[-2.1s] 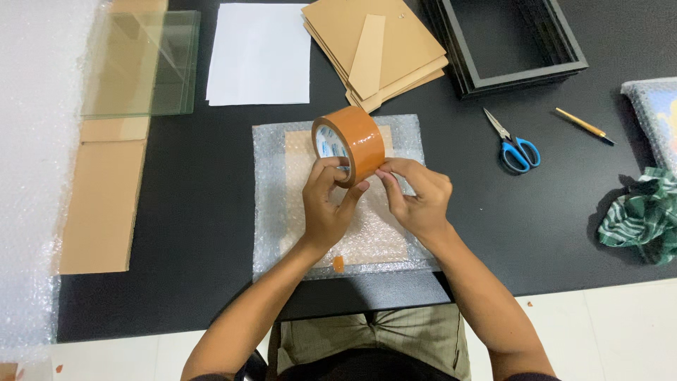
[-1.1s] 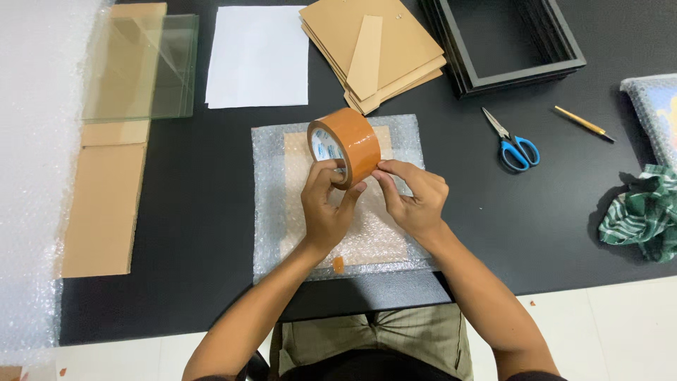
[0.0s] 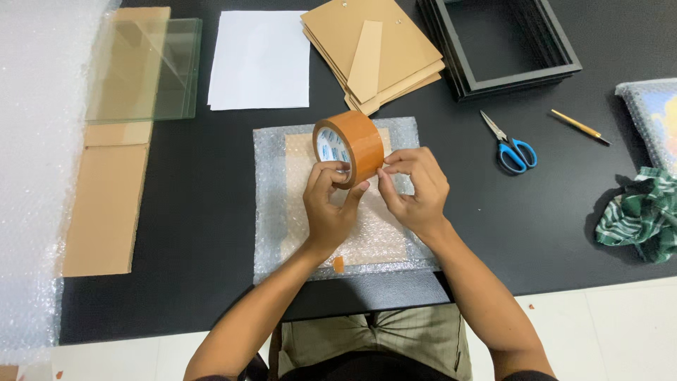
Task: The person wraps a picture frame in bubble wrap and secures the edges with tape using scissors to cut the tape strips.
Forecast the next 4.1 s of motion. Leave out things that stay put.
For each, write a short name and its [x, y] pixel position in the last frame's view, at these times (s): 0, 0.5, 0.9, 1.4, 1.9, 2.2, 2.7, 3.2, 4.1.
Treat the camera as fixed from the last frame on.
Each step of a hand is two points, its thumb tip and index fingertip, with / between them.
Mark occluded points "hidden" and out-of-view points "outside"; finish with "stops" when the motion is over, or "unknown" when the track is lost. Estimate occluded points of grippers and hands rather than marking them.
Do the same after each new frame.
brown packing tape roll: [348, 148] [357, 148] [365, 164] [361, 168] [373, 171] [372, 170] stops
left hand: [368, 179]/[348, 186] [375, 188]/[353, 186] [380, 195]/[352, 144] [387, 202]/[371, 155] [376, 198]/[352, 142] stops
right hand: [381, 165]/[384, 169] [387, 163]/[385, 162] [385, 162]/[382, 160] [385, 166]/[382, 162] [371, 182]/[378, 172] [373, 178]/[369, 169] stops

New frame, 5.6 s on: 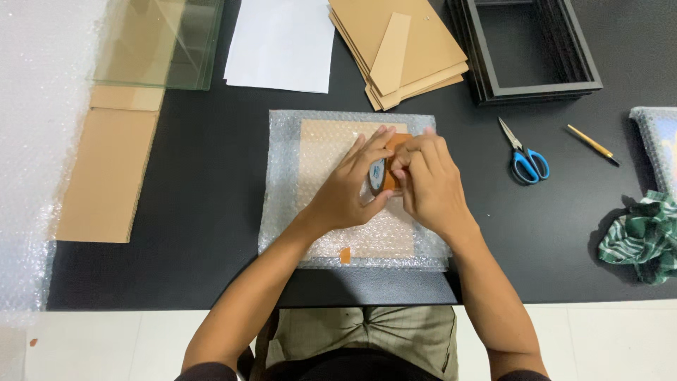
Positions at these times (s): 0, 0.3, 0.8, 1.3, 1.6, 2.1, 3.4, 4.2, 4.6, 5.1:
brown packing tape roll: [390, 163] [397, 161] [396, 161] [396, 164] [397, 164] [392, 160] [397, 163] [502, 196] [511, 201] [511, 202]
left hand: [397, 195]/[396, 148] [395, 181]/[394, 162] [392, 167]/[387, 167] [384, 168]/[383, 169] [384, 168]/[382, 168] [386, 165]/[383, 163] [395, 155]/[399, 154] [512, 166]/[516, 166] [517, 167]/[521, 173] [515, 171]/[518, 171]
right hand: [396, 166]/[400, 174] [397, 172]/[407, 130] [400, 169]/[402, 142] [399, 170]/[400, 155] [397, 167]/[400, 156] [396, 158]/[398, 162] [402, 154]/[397, 154] [529, 169]/[522, 167] [524, 180]/[523, 177] [535, 170]/[541, 160]

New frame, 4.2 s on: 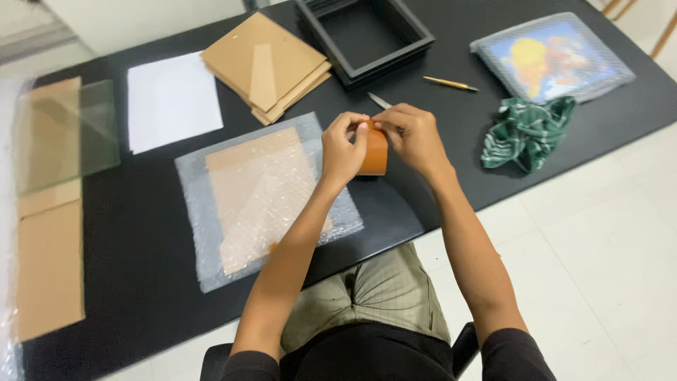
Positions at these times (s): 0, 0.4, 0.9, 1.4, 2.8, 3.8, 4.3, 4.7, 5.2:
brown packing tape roll: [371, 148] [387, 150] stops
blue-handled scissors: [383, 104] [383, 104] [394, 113] [410, 102] [418, 133] stops
left hand: [367, 123]/[370, 121] [374, 122]/[381, 125] [376, 125]/[380, 125] [384, 137]/[382, 122] [385, 124]/[386, 121] [376, 119]/[386, 122] [379, 124]/[388, 123] stops
right hand: [378, 119]/[371, 119] [391, 130]/[387, 128] [406, 120]/[408, 110] [420, 122]/[425, 112] [439, 147]/[428, 137] [436, 150]/[426, 134] [433, 155]/[424, 128] [433, 152]/[424, 131] [434, 147]/[424, 134]

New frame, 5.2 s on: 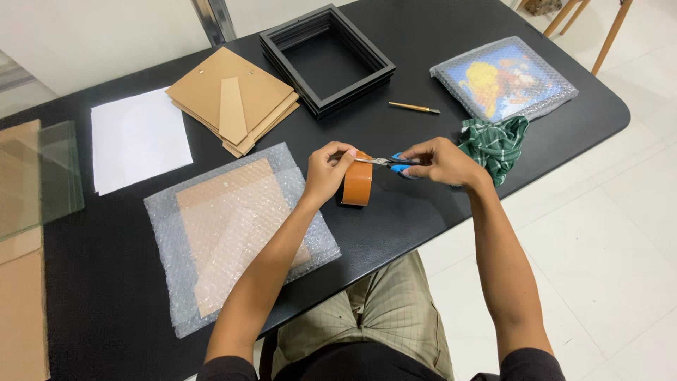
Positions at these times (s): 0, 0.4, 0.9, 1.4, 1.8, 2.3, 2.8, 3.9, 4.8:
small cut strip of brown tape: hidden hidden hidden hidden hidden [350, 142] [346, 131] [345, 138] [326, 168]
left hand: [353, 153]/[358, 152] [347, 151]/[358, 151] [349, 151]/[360, 152] [351, 154]/[362, 153] [353, 166]/[361, 152] [357, 170]/[355, 139] [359, 171]/[344, 130] [357, 180]/[341, 136] [323, 168]/[323, 164]
right hand: [404, 173]/[394, 161] [404, 175]/[394, 157] [398, 170]/[385, 160] [398, 170]/[386, 163] [401, 173]/[391, 164] [401, 173]/[393, 160] [398, 175]/[399, 150] [395, 162]/[400, 157] [355, 188]/[366, 122]

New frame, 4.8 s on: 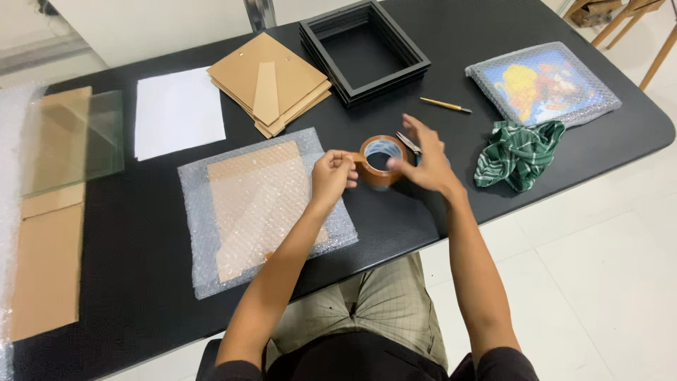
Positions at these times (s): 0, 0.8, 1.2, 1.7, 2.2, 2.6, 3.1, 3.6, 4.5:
blue-handled scissors: [409, 145] [409, 145] [409, 145] [420, 159] [421, 173] [373, 215] [362, 200] [364, 195] [367, 196]
left hand: [350, 157]/[350, 153] [351, 175]/[354, 172] [351, 175]/[350, 172] [348, 172]/[349, 172] [349, 169]/[343, 162] [347, 170]/[343, 162] [344, 170]/[343, 161] [349, 170]/[344, 161] [348, 174]/[346, 162]
right hand: [380, 178]/[398, 114] [370, 162]/[375, 164] [370, 160]/[375, 163] [426, 169]/[432, 159] [431, 189]/[430, 184] [375, 215]/[381, 233] [368, 204]/[373, 222] stops

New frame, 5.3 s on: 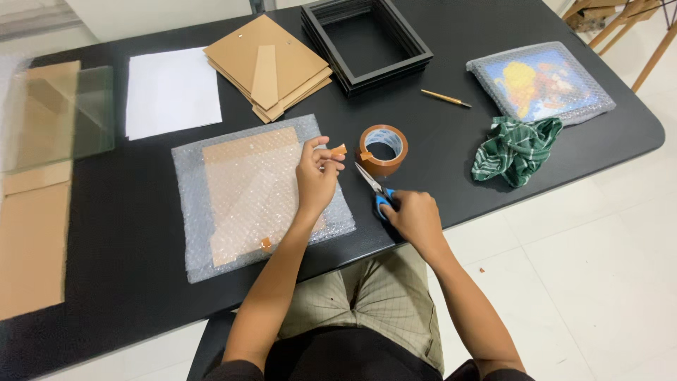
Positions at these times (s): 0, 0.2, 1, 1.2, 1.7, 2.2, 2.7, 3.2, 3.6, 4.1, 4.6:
bubble-wrapped frame with brown backing: [260, 196] [260, 196] [260, 196] [260, 196] [260, 196] [259, 195] [262, 206] [282, 209] [288, 209] [283, 209] [281, 207]
small cut strip of brown tape: [338, 150] [336, 160] [316, 174] [293, 180] [269, 122] [272, 221] hidden hidden hidden hidden hidden
left hand: [327, 163]/[327, 140] [322, 172]/[324, 150] [264, 190]/[244, 158] [258, 208]/[246, 186] [272, 203]/[262, 179] [257, 141]/[251, 125] [209, 171]/[184, 155] [262, 167]/[252, 153] [259, 148]/[255, 136] stops
right hand: [383, 211]/[393, 213] [380, 205]/[389, 202] [326, 169]/[324, 169] [295, 197]/[299, 178] [268, 159]/[267, 133] [284, 256]/[277, 225] [331, 182]/[330, 152] [294, 161]/[309, 135] [280, 148]/[262, 134] [271, 139]/[259, 118] [275, 142]/[257, 116]

